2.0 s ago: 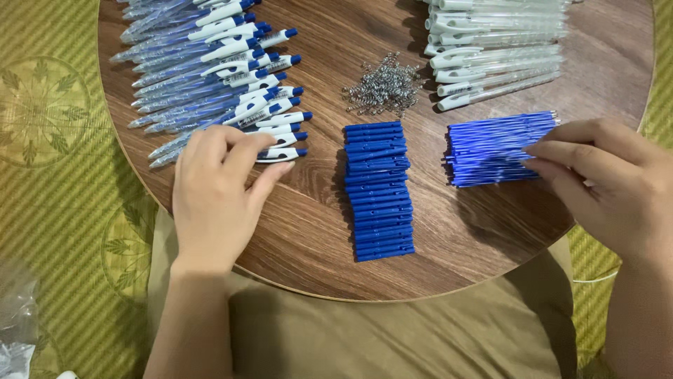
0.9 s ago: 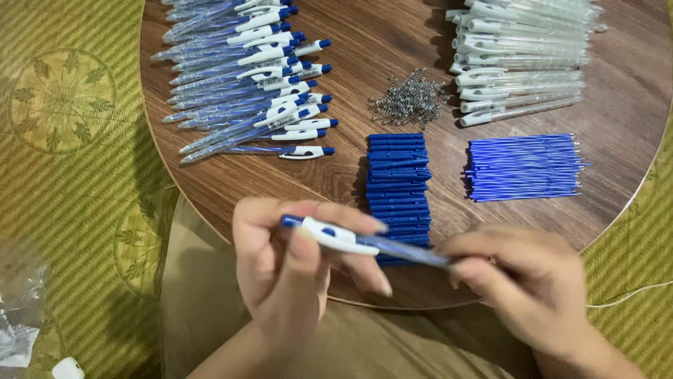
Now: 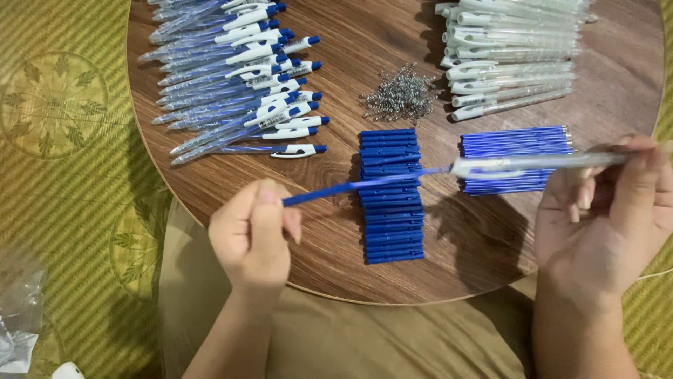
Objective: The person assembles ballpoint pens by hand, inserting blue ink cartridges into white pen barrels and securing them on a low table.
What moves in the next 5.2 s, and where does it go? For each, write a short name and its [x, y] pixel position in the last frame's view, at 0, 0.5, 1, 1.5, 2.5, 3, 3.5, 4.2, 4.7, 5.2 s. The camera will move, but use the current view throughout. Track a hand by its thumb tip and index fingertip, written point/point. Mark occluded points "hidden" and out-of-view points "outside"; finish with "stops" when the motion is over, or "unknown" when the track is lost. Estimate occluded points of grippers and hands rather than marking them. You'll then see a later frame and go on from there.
clear pen with white clip: [538, 163] [567, 158] [568, 96] [566, 83] [596, 140] [608, 163] [574, 71] hidden hidden hidden
clear pen with white clip: [265, 151] [265, 151] [265, 151] [265, 151] [265, 151] [265, 151] [265, 151] [268, 152] [260, 200] [421, 213]
blue pen plunger: [316, 195] [281, 171] [292, 165] [249, 141] [382, 174] [388, 186] [388, 188] hidden hidden hidden
blue ink refill: [400, 177] [369, 131] [373, 131] [328, 134] [513, 146] [527, 156] hidden hidden hidden hidden
left hand: [267, 188]/[295, 231] [235, 174]/[260, 212] [241, 169]/[265, 213] [223, 146]/[252, 175] [365, 181]/[371, 169] [372, 192]/[374, 179] [369, 195]/[369, 182] [276, 168]/[262, 150] [290, 205]/[227, 158] [327, 228]/[325, 218]
right hand: [648, 156]/[624, 153] outside/[659, 119] [432, 102]/[422, 104] [435, 91]/[414, 80] [533, 139]/[533, 135] [546, 165]/[554, 140] [620, 81]/[636, 61] [550, 73]/[572, 53] [430, 254]/[417, 214] [516, 201]/[492, 196]

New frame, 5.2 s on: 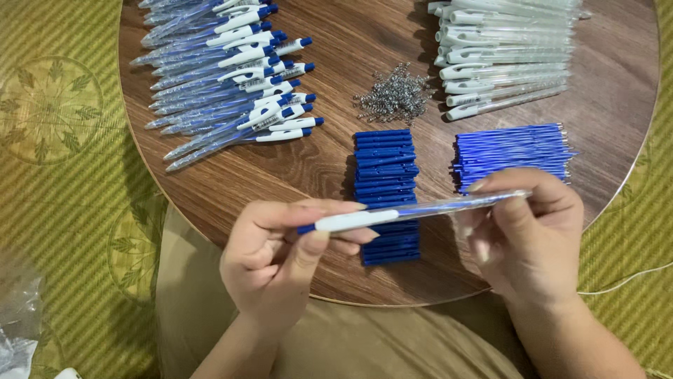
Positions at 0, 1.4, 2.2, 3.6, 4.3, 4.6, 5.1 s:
clear pen with white clip: [410, 213] [531, 132] [559, 46] hidden hidden hidden hidden
clear pen with white clip: [239, 138] [239, 138] [239, 138] [239, 138] [239, 138] [239, 138] [246, 168]
blue pen plunger: hidden [270, 173] [249, 170] [373, 173] [381, 187] [383, 187] hidden
blue ink refill: hidden [361, 155] [338, 141] [507, 158] [519, 154] hidden hidden
left hand: [319, 230]/[318, 219] [231, 166]/[239, 186] [211, 165]/[219, 176] [365, 182]/[359, 173] [364, 191]/[363, 182] [343, 182]/[345, 167] [269, 167]/[247, 162]
right hand: [506, 199]/[483, 194] [630, 125]/[602, 127] [620, 50]/[620, 61] [538, 148]/[539, 149] [572, 153]/[586, 142] [601, 149]/[612, 133] [569, 163]/[585, 146]

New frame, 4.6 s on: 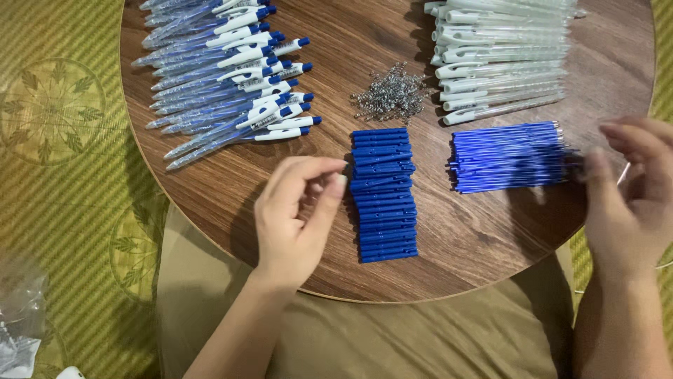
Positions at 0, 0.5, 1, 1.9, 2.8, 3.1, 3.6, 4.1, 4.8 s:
clear pen with white clip: [238, 137] [244, 168] [355, 261] [510, 171] [492, 97] [511, 98] [431, 125] [524, 56] hidden
blue pen plunger: hidden hidden hidden [303, 191] [249, 174] [246, 166] [334, 138] [269, 158] [305, 175]
blue ink refill: hidden hidden hidden [374, 182] [322, 140] [309, 138] [344, 122] [311, 126] [355, 146]
left hand: [339, 181]/[341, 167] [266, 167]/[245, 163] [338, 275]/[284, 223] [262, 187]/[279, 200] [228, 165]/[248, 177] [232, 159]/[248, 173] [293, 125]/[314, 144] [226, 141]/[247, 156] [267, 150]/[289, 168]
right hand: [598, 148]/[608, 131] [565, 161]/[580, 145] [446, 306]/[412, 247] [616, 159]/[576, 169] [579, 85]/[549, 95] [561, 111]/[538, 97] [459, 143]/[451, 138] [564, 84]/[598, 90] [520, 96]/[537, 78]

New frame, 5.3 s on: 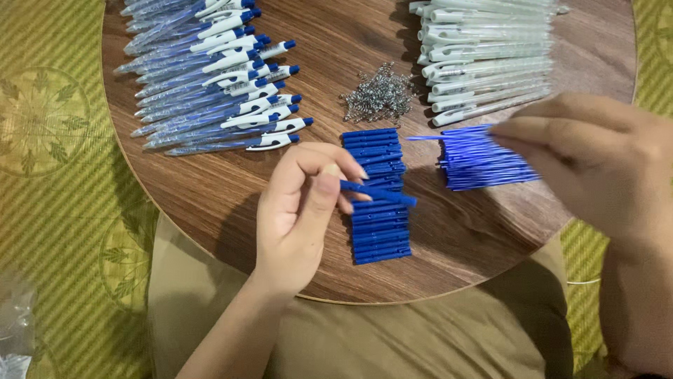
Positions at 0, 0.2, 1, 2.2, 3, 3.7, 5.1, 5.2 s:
clear pen with white clip: [233, 145] [233, 145] [233, 145] [233, 145] [233, 145] [233, 145] [241, 161] [243, 161]
clear pen with white clip: hidden hidden hidden hidden [258, 133] [258, 133] [272, 141] [271, 145]
blue ink refill: [457, 137] [496, 155] hidden hidden hidden hidden hidden hidden
pile of blue ink refills: [489, 160] [489, 160] [489, 160] [504, 155] [496, 158] stops
left hand: [329, 173]/[344, 185] [364, 190]/[356, 191] [382, 212]/[385, 189] [508, 181]/[516, 134] [444, 195]/[427, 135] [349, 181]/[334, 136] [282, 155]/[265, 150] [279, 148]/[262, 145]
right hand: [497, 135]/[493, 132] [534, 150]/[527, 149] [580, 154]/[570, 127] [605, 142]/[598, 118] [618, 144]/[616, 123] [442, 203]/[443, 141] [505, 209]/[505, 141] [503, 210]/[500, 143]

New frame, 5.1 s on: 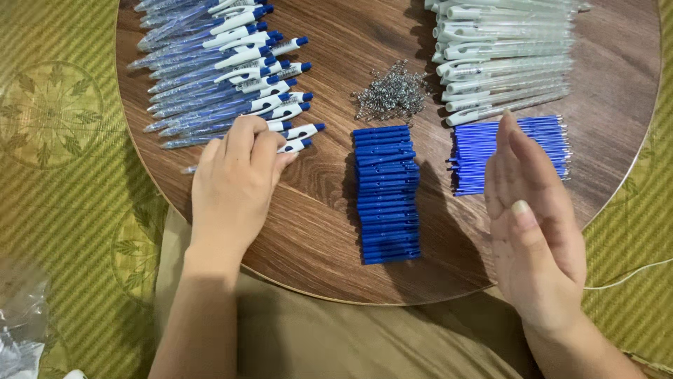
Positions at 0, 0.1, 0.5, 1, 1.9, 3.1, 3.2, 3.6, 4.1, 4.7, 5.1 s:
clear pen with white clip: [247, 157] [249, 158] [296, 246] [395, 245] [544, 155] [522, 47] [521, 33] hidden hidden hidden hidden
clear pen with white clip: [279, 137] [278, 142] [259, 144] stops
blue pen plunger: hidden hidden hidden hidden [279, 194] [248, 182] [249, 182] [330, 193] [390, 192] [383, 197] [382, 196]
blue ink refill: hidden hidden hidden hidden [380, 168] [338, 140] [341, 140] [391, 180] [512, 153] [512, 153] hidden
left hand: [289, 152]/[272, 146] [285, 145]/[268, 142] [272, 289]/[207, 285] [297, 254]/[309, 237] [235, 196]/[258, 217] [204, 189]/[227, 215] [203, 189]/[230, 218] [285, 191]/[307, 218] [365, 202]/[372, 192] [359, 206]/[364, 196] [255, 159]/[248, 154]
right hand: [516, 209]/[517, 138] [515, 210]/[512, 140] [436, 294]/[435, 204] [497, 221]/[489, 259] [643, 154]/[628, 158] [589, 35]/[586, 28] [584, 24]/[589, 8] [409, 165]/[408, 153] [543, 150]/[542, 144] [531, 156]/[534, 140] [539, 157]/[544, 140]

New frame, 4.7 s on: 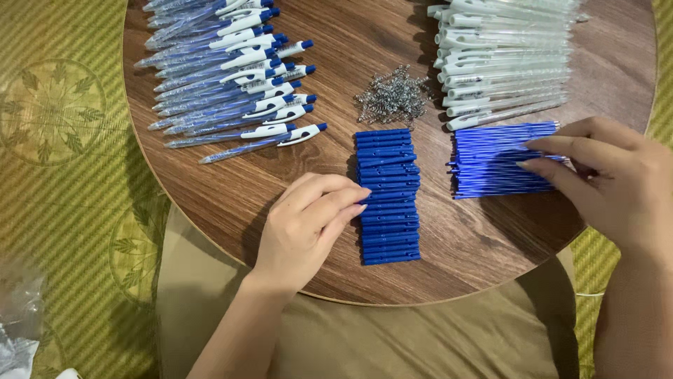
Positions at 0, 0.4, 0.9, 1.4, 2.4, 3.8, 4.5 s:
clear pen with white clip: [264, 144] [264, 144] [264, 144] [264, 144] [376, 246] [510, 166] [539, 96]
blue pen plunger: hidden hidden hidden hidden hidden [284, 207] [273, 180]
blue ink refill: hidden hidden hidden hidden hidden [369, 180] [346, 163]
left hand: [361, 204]/[367, 194] [260, 157]/[254, 152] [342, 204]/[342, 198] [309, 174]/[310, 168] [324, 253]/[336, 232] [251, 184]/[290, 199] [249, 168]/[269, 198]
right hand: [528, 160]/[532, 144] [536, 161]/[541, 144] [498, 179]/[500, 171] [502, 179]/[506, 172] [445, 267]/[423, 256] [604, 149]/[588, 151] [634, 144]/[574, 139]

